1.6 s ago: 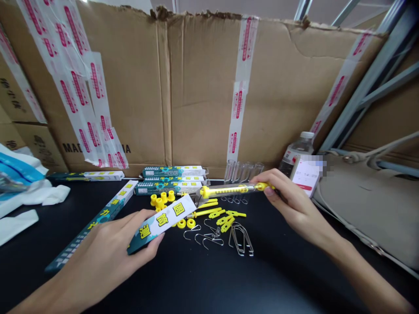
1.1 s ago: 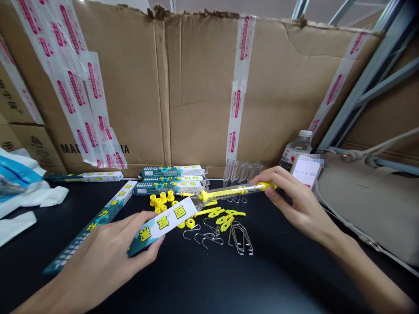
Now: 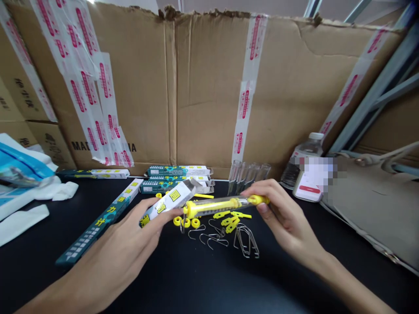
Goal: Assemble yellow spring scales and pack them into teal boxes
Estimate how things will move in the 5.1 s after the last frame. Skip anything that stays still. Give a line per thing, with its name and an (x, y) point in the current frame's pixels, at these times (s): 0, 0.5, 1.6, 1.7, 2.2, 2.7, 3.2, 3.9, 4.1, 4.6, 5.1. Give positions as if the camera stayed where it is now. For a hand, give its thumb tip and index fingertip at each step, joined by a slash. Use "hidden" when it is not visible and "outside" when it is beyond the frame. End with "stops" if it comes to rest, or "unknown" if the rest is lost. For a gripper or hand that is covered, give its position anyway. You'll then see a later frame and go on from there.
assembled yellow spring scale: (224, 206) (216, 220) (236, 199) (238, 193) (236, 195) (245, 189) (247, 189) (241, 192) (237, 196) (233, 203) (228, 210)
teal and white box: (167, 202) (167, 203) (168, 230) (169, 233) (169, 231) (167, 225) (167, 226) (168, 231) (167, 230) (167, 230) (168, 234)
left hand: (162, 231)/(181, 209) (168, 234)/(172, 223) (161, 240)/(176, 207) (162, 244)/(173, 206) (164, 246)/(171, 220) (165, 240)/(170, 214) (165, 239)/(169, 214) (166, 243)/(172, 219) (166, 241)/(173, 217) (165, 241)/(174, 220) (164, 244)/(175, 222)
right hand: (258, 203)/(245, 198) (248, 212)/(234, 206) (267, 198)/(255, 191) (267, 195)/(256, 188) (264, 195)/(253, 189) (270, 189)/(260, 184) (271, 189)/(261, 185) (267, 192)/(257, 186) (265, 193)/(254, 189) (263, 198)/(250, 193) (262, 200)/(249, 198)

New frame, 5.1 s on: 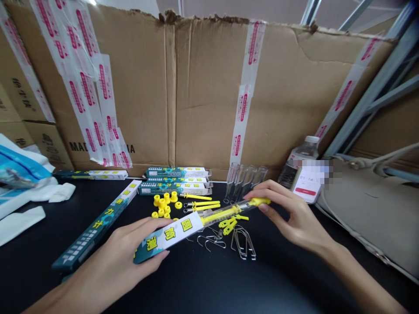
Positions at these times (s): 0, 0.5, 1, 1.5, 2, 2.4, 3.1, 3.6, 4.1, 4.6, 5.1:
assembled yellow spring scale: (226, 213) (191, 248) (184, 241) (183, 242) (186, 240) (188, 224) (205, 223) (202, 220) (201, 221) (211, 225) (202, 238)
teal and white box: (167, 236) (171, 255) (167, 248) (168, 249) (168, 248) (165, 235) (165, 237) (165, 234) (165, 236) (167, 243) (169, 250)
left hand: (163, 246)/(174, 224) (166, 263)/(185, 239) (165, 256)/(180, 232) (166, 257)/(178, 233) (167, 256)/(178, 233) (167, 243)/(172, 222) (166, 246)/(174, 224) (167, 243)/(171, 222) (166, 244)/(172, 224) (167, 252)/(177, 230) (166, 256)/(182, 236)
right hand: (259, 203)/(247, 201) (222, 247)/(215, 219) (221, 233)/(218, 218) (224, 234)/(222, 226) (227, 230)/(223, 213) (230, 219)/(229, 213) (252, 197)/(260, 213) (257, 192)/(250, 209) (250, 201)/(239, 194) (226, 220)/(233, 199) (219, 235)/(221, 212)

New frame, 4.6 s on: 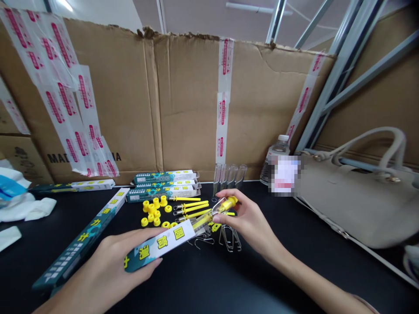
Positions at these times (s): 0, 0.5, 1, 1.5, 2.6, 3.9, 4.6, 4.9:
assembled yellow spring scale: (198, 223) (190, 237) (188, 228) (178, 239) (170, 243) hidden hidden hidden
teal and white box: (157, 246) (159, 252) (156, 245) (157, 251) (157, 252) (159, 255) stops
left hand: (157, 255)/(166, 232) (157, 259)/(171, 238) (157, 254)/(167, 232) (158, 259)/(168, 235) (154, 259)/(169, 234) (151, 265)/(173, 238) (151, 261)/(168, 233) (148, 263)/(169, 235)
right hand: (211, 217)/(217, 197) (205, 231)/(207, 211) (213, 220)/(209, 205) (202, 236)/(203, 222) (202, 228)/(202, 224) (193, 250)/(197, 243) (200, 240)/(191, 223) (201, 237)/(196, 230)

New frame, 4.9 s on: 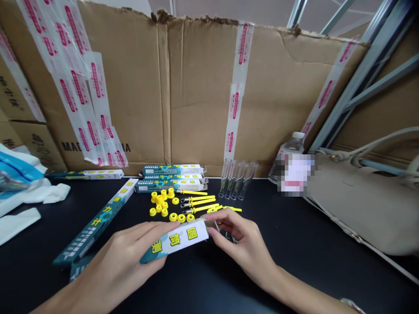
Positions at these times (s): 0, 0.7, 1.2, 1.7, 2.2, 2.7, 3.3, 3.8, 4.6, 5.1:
teal and white box: (168, 243) (171, 238) (172, 239) (180, 238) (182, 210) (192, 211) (193, 218) (171, 251) (129, 189) (87, 197)
left hand: (158, 250)/(178, 226) (160, 245)/(176, 222) (161, 246)/(182, 225) (172, 248)/(185, 216) (134, 189)/(162, 189) (141, 202)/(163, 191) (142, 225)/(167, 205) (112, 254)/(176, 223) (134, 202)/(130, 173) (100, 195)/(92, 177)
right hand: (210, 230)/(205, 223) (209, 223)/(202, 213) (207, 225)/(204, 229) (207, 229)/(214, 218) (229, 197)/(226, 206) (236, 193)/(236, 215) (235, 194)/(241, 215) (229, 208)/(228, 226) (226, 212)/(223, 196) (222, 217)/(218, 205)

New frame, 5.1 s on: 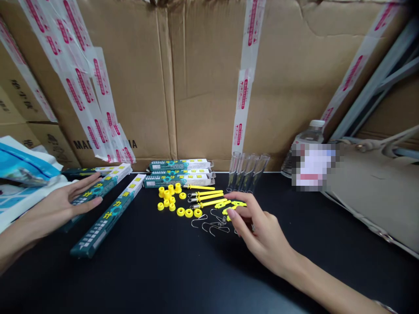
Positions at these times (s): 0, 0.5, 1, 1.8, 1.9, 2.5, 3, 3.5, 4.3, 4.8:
teal and white box: (97, 193) (105, 196) (113, 200) (110, 201) (106, 206) stops
yellow plunger rod with spring: (209, 203) (209, 203) (209, 203) (205, 206) (204, 206) (187, 224) (177, 209) (174, 209) (158, 202) (166, 201)
right hand: (230, 212)/(225, 200) (234, 209)/(228, 201) (238, 194)/(234, 192) (209, 204)/(208, 204) (208, 204)/(209, 205) (193, 229)/(190, 228) (229, 190)/(231, 200) (217, 202)/(220, 208) (196, 206)/(196, 204) (182, 195)/(186, 196)

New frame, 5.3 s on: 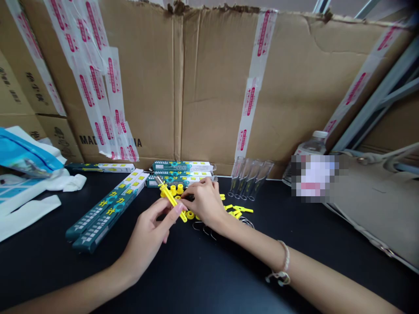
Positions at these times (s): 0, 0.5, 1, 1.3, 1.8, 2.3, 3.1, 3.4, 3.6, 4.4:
yellow plunger rod with spring: (172, 200) (156, 192) (165, 196) (173, 206) (174, 210) (179, 216) (178, 209) (176, 206) (181, 214) (182, 216)
yellow ring cap: (184, 198) (178, 198) (185, 204) (195, 227) (199, 232) (200, 230) (194, 225) (189, 220) (192, 229) (191, 232)
left hand: (183, 205)/(183, 208) (168, 195)/(171, 201) (179, 200)/(182, 203) (190, 216)/(191, 217) (192, 219)/(194, 221) (195, 227)/(196, 230) (199, 230)/(203, 223) (196, 224)/(197, 216) (198, 232)/(201, 224) (195, 235)/(195, 215)
right hand: (179, 198)/(184, 198) (177, 202)/(177, 197) (185, 210)/(179, 195) (191, 236)/(191, 212) (194, 237)/(197, 219) (191, 241)/(199, 217) (193, 227)/(199, 212) (215, 201)/(217, 211) (222, 202)/(223, 206) (235, 234)/(233, 231)

